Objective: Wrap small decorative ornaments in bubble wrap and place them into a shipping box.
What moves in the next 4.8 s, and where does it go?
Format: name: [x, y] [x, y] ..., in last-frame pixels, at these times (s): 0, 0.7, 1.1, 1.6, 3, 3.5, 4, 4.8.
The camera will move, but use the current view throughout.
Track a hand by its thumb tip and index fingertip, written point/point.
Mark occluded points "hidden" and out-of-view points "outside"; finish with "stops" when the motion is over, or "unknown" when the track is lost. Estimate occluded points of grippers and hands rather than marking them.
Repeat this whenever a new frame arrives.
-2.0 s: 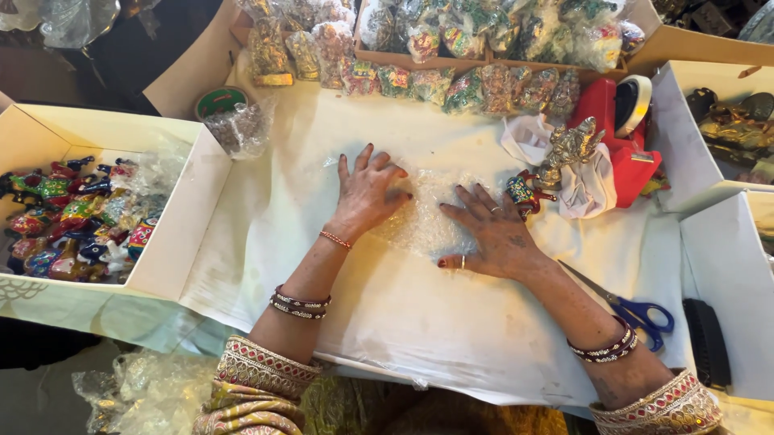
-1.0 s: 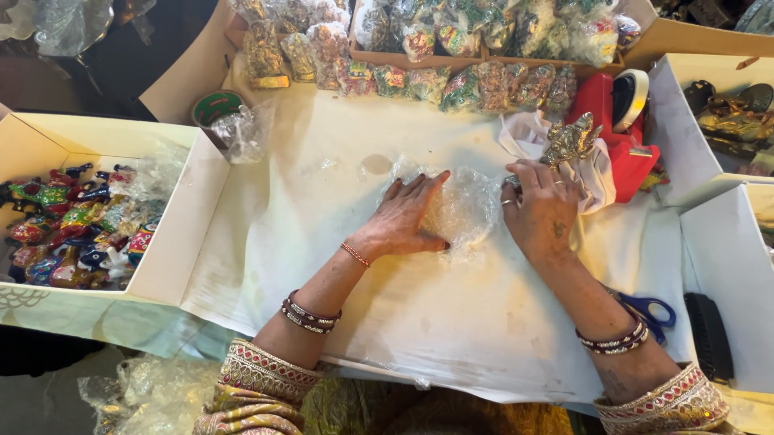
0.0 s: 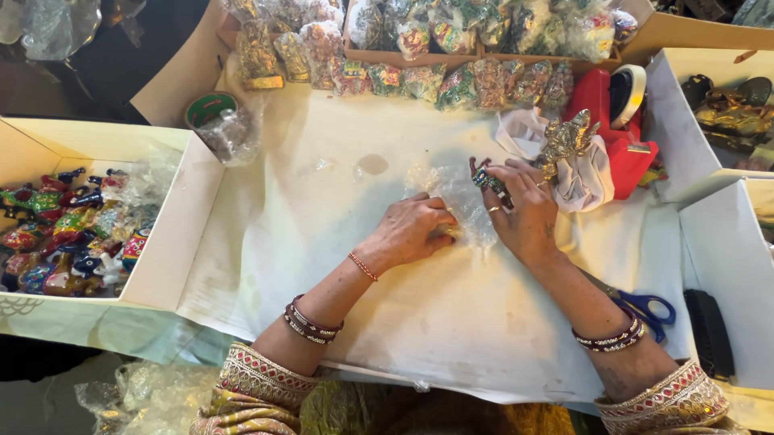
small painted animal figurine: [490, 181] [457, 208] [456, 205] [457, 206] [456, 210] [456, 215] [460, 216] [453, 213]
left hand: [448, 242]/[451, 227] [396, 228]/[419, 216] [426, 237]/[427, 223] [446, 239]/[447, 226] [437, 219]/[435, 211] [445, 222]/[443, 186] [448, 231]/[449, 210] [437, 266]/[450, 263]
right hand: [486, 195]/[489, 172] [467, 222]/[461, 197] [461, 222]/[460, 196] [460, 223]/[457, 194] [460, 219]/[452, 201] [465, 228]/[447, 204] [496, 184]/[483, 183] [459, 233]/[450, 202]

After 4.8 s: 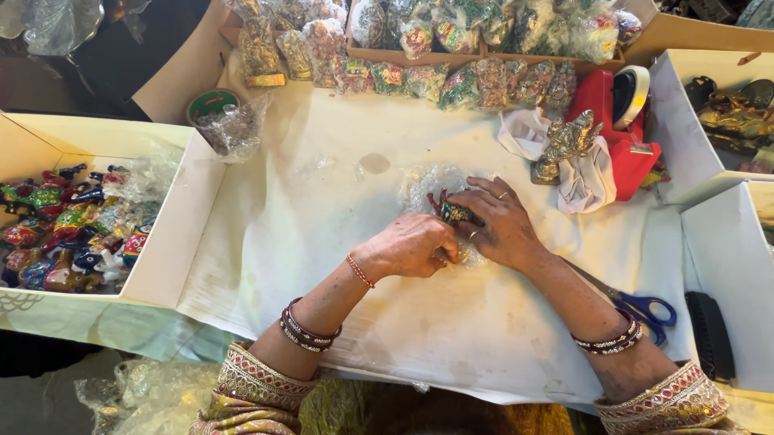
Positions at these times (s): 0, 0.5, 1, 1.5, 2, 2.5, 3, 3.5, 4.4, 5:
small painted animal figurine: [455, 211] [451, 213] [450, 218] [457, 217] [443, 219] [434, 218] [434, 222] [437, 226] [444, 223] [438, 221]
left hand: [439, 265]/[451, 262] [448, 253]/[449, 248] [448, 206]/[442, 201] [446, 207]/[447, 199] [434, 202]/[444, 193] [416, 188]/[398, 170] [430, 189]/[427, 186] [442, 244]/[439, 226] [443, 236]/[445, 227] [402, 201]/[420, 190]
right hand: [461, 231]/[452, 201] [461, 229]/[451, 210] [472, 214]/[466, 193] [489, 193]/[493, 179] [455, 225]/[452, 210] [453, 230]/[444, 214] [448, 236]/[443, 218] [451, 234]/[457, 180] [469, 227]/[457, 206] [465, 232]/[451, 211]

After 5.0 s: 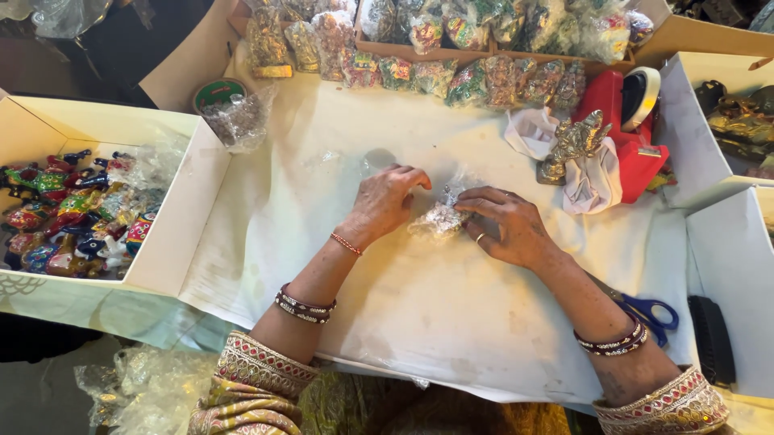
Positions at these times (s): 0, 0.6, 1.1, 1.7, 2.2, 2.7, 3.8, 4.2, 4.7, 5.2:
clear bubble wrap sheet: [445, 210] [459, 203] [456, 202] [451, 195] [453, 186] [457, 200] [445, 192] [444, 196] [455, 199] [449, 200]
small painted animal figurine: [445, 217] [458, 219] [455, 214] [451, 205] [451, 197] [456, 207] [442, 195] [441, 197] [453, 200] [445, 201]
left hand: [409, 196]/[428, 186] [448, 240]/[451, 223] [454, 218]/[446, 198] [458, 228]/[436, 191] [459, 219]/[453, 186] [462, 227]/[462, 204] [451, 209]/[447, 186] [442, 205]/[444, 181] [449, 201]/[456, 187] [444, 196]/[447, 183]
right hand: [471, 230]/[458, 208] [476, 226]/[461, 207] [477, 227]/[461, 210] [477, 229]/[461, 218] [493, 188]/[493, 166] [475, 203]/[466, 194] [456, 223]/[455, 198] [451, 224]/[453, 198] [460, 222]/[461, 199] [452, 222]/[460, 202]

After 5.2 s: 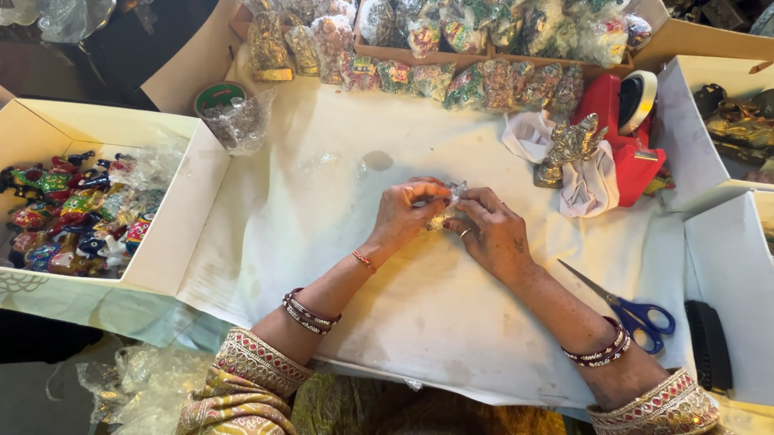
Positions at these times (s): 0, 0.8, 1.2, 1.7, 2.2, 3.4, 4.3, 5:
clear bubble wrap sheet: [446, 203] [446, 200] [456, 203] [462, 205] [468, 202] [453, 194] [459, 196] [460, 202]
small painted animal figurine: [443, 204] [444, 201] [453, 203] [461, 206] [467, 202] [452, 195] [456, 198] [459, 202]
left hand: [441, 199]/[445, 187] [453, 217]/[448, 185] [455, 220]/[454, 180] [461, 219]/[449, 177] [464, 209]/[465, 196] [452, 201]/[449, 189] [456, 206]/[441, 190] [458, 214]/[447, 192]
right hand: [449, 225]/[457, 206] [454, 227]/[461, 208] [483, 193]/[476, 195] [464, 208]/[465, 209] [476, 200]/[473, 198] [476, 201]/[467, 205] [467, 206]/[473, 213] [467, 210]/[470, 194]

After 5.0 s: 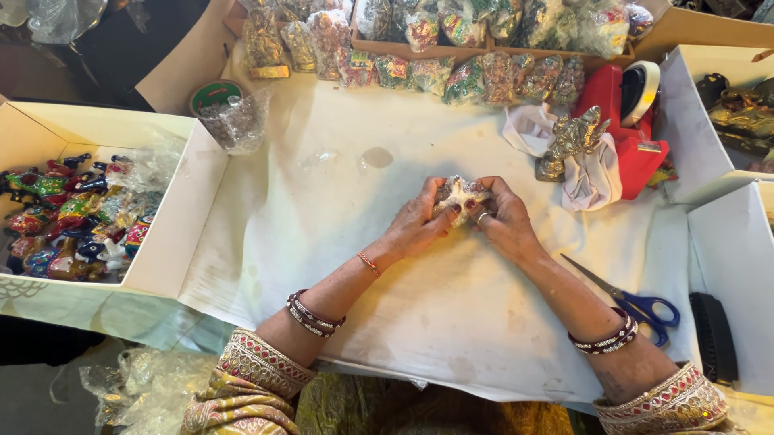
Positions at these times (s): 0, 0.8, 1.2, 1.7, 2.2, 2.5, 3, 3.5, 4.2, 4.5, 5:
left hand: [458, 210]/[448, 188] [452, 203]/[437, 186] [456, 209]/[455, 200] [457, 201]/[432, 172] [458, 198]/[450, 189] [458, 201]/[449, 192] [454, 204]/[446, 198] [458, 210]/[445, 205] stops
right hand: [468, 206]/[471, 189] [468, 199]/[472, 190] [472, 198]/[478, 187] [474, 197]/[476, 188] [471, 197]/[474, 189] [467, 196]/[475, 192] [502, 180]/[512, 171] [662, 132]/[668, 133] [655, 134]/[651, 137] [655, 136]/[656, 145] [673, 145]/[670, 154]

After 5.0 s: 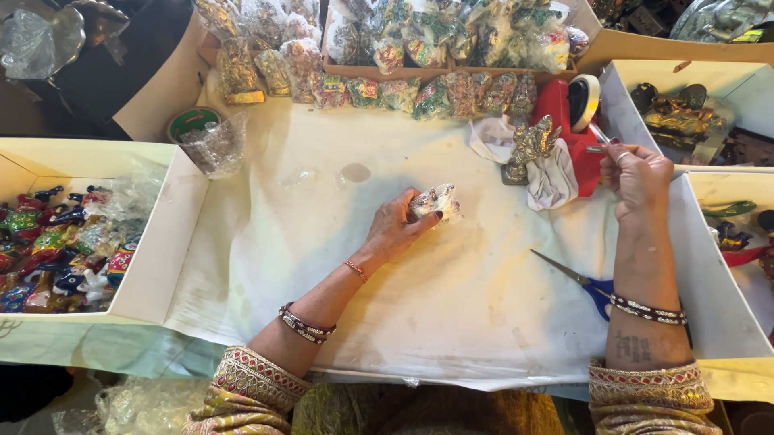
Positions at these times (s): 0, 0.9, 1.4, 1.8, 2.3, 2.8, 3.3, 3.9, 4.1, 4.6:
strip of clear tape: [599, 134] [605, 171] [484, 200] [449, 211] [445, 210] [447, 209] [447, 208] [443, 212] hidden hidden
left hand: [439, 217]/[423, 210] [436, 212]/[421, 205] [440, 213]/[423, 202] [441, 216]/[427, 200] [442, 219]/[428, 202] [442, 218]/[426, 201] [442, 221]/[427, 203] [441, 224]/[429, 193] [439, 224]/[436, 192] [438, 221]/[437, 204]
right hand: [615, 141]/[614, 150] [602, 168]/[604, 175] [498, 208]/[492, 200] [451, 212]/[448, 219] [447, 212]/[448, 222] [451, 209]/[455, 223] [452, 209]/[451, 221] [445, 213]/[450, 228] stops

